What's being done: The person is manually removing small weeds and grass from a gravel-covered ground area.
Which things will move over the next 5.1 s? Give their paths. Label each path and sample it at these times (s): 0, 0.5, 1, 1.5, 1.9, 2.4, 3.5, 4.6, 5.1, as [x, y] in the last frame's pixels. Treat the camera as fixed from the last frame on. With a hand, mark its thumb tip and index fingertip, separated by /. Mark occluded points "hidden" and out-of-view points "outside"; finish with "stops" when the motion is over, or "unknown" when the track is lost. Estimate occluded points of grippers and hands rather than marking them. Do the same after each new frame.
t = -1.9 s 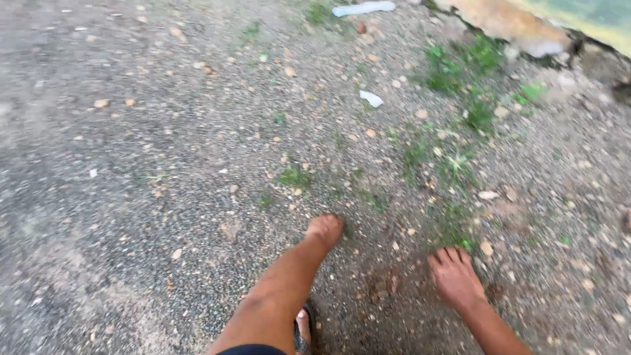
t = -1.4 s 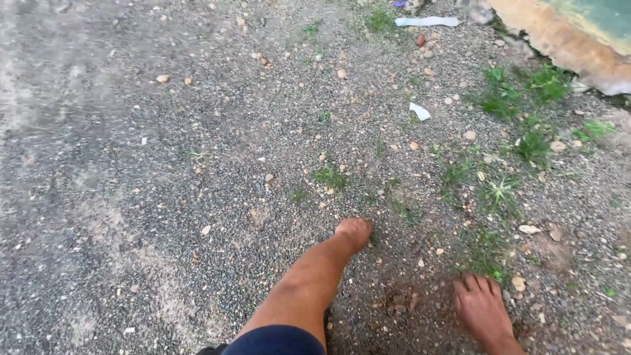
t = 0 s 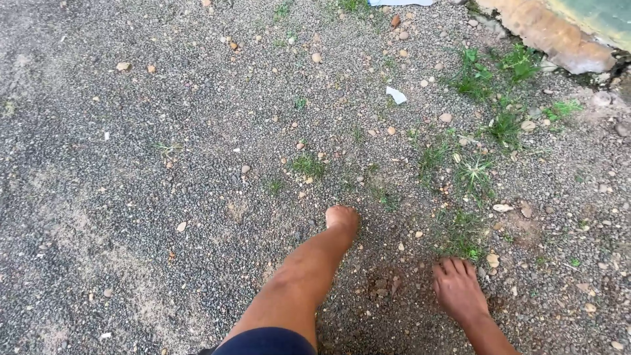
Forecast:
small bunch of grass with soil: hidden hidden hidden [347, 220] [336, 224] [338, 226] [338, 222] [349, 202] [357, 195]
left hand: [347, 236]/[342, 226] [335, 231]/[338, 225] [325, 207]/[320, 211] [341, 221]/[341, 215] [334, 232]/[323, 217] [335, 235]/[337, 228] [330, 229]/[327, 225] [350, 212]/[341, 210] [360, 204]/[351, 201]
right hand: [436, 283]/[435, 270] [437, 280]/[434, 268] [435, 275]/[432, 270] [424, 282]/[422, 274] [428, 285]/[427, 277] [428, 283]/[428, 277] [429, 287]/[430, 278] [421, 285]/[412, 276] [373, 263]/[354, 245]

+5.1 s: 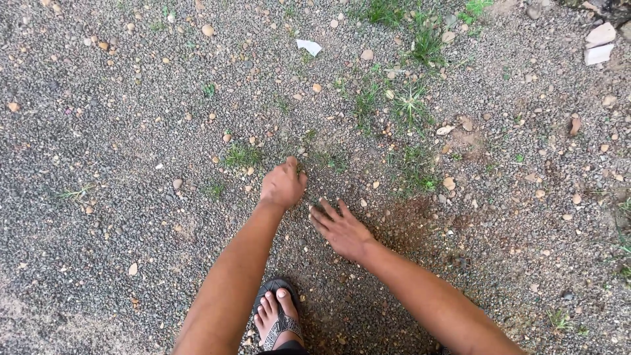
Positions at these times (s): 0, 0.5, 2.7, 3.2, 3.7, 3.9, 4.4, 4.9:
small bunch of grass with soil: [299, 170] [296, 179] [460, 198] [470, 194] [471, 194] [470, 193] [471, 194] [465, 193]
left hand: [304, 178]/[296, 177] [295, 189]/[291, 184] [471, 209]/[441, 199] [478, 203]/[447, 193] [479, 199]/[444, 199] [477, 201]/[446, 195] [481, 199]/[443, 196] [478, 201]/[447, 190]
right hand: [337, 231]/[313, 219] [334, 234]/[331, 225] outside outside outside outside outside outside

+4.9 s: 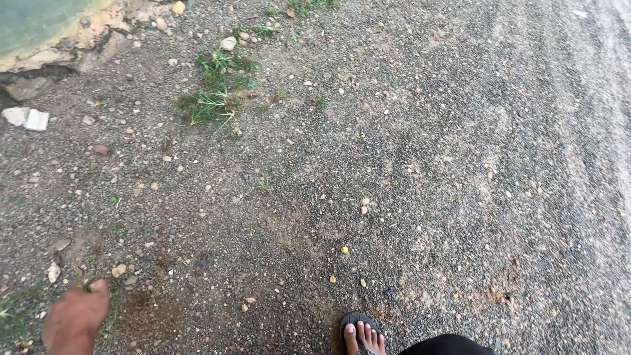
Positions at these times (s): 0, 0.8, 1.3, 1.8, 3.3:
small bunch of grass with soil: [88, 287] [155, 222] [195, 184] hidden hidden
left hand: [93, 280]/[87, 301] outside [206, 194]/[185, 190] [117, 299]/[87, 303] outside
right hand: [347, 337]/[357, 319] [234, 252]/[241, 249] [273, 192]/[274, 193] [208, 221]/[212, 225] [244, 216]/[246, 204]

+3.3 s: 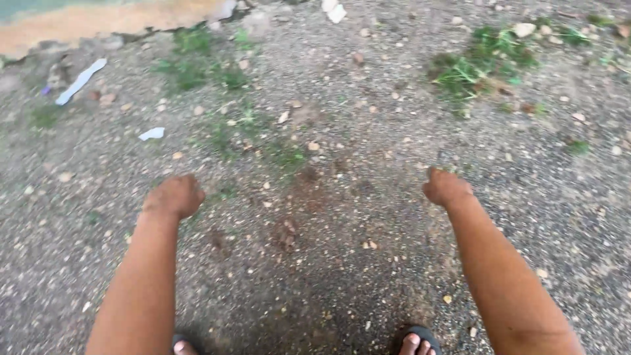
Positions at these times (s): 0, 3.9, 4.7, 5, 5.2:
left hand: [201, 193]/[194, 186] [181, 191]/[189, 182] [170, 237]/[173, 240] [181, 256]/[181, 259] [178, 260]/[178, 264]
right hand: [427, 185]/[432, 177] [417, 227]/[430, 211] [247, 230]/[242, 224] [222, 222]/[205, 215] [215, 215]/[202, 206]

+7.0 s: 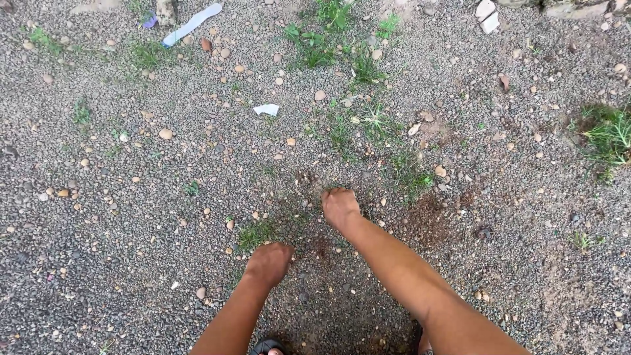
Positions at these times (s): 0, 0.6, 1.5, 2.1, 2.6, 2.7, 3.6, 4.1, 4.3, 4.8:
small dark green weed tuft: [337, 187] [338, 192] [345, 199] [345, 196] [337, 195] [337, 190] [344, 199] [347, 193] hidden hidden
left hand: [279, 262]/[283, 268] [280, 261]/[284, 266] [298, 258]/[299, 261] [297, 260]/[297, 266] [291, 259]/[293, 266] [291, 261]/[293, 266] [298, 262]/[297, 266] [295, 261]/[295, 267] [292, 262]/[294, 264] [290, 261]/[290, 263]
right hand: [331, 206]/[334, 205] [338, 218]/[337, 212] [357, 221]/[352, 217] [353, 220]/[346, 216] [344, 210]/[331, 199] [346, 209]/[336, 200] [356, 218]/[343, 208] [349, 212]/[339, 196] [344, 210]/[342, 200] [336, 211]/[345, 195]

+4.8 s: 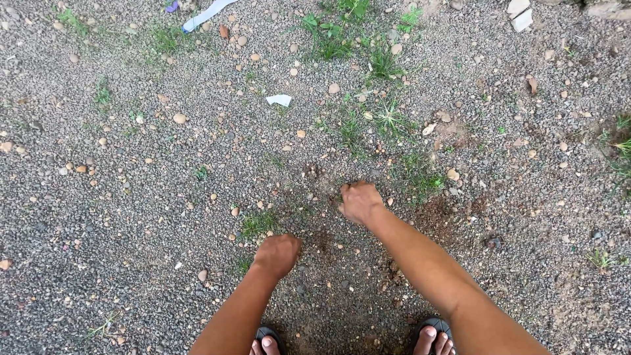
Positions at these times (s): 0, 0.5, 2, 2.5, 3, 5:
left hand: [291, 253]/[291, 255] [292, 254]/[292, 257] [299, 230]/[299, 235] [299, 217]/[298, 226] [305, 227]/[300, 228] [239, 261]/[260, 243]

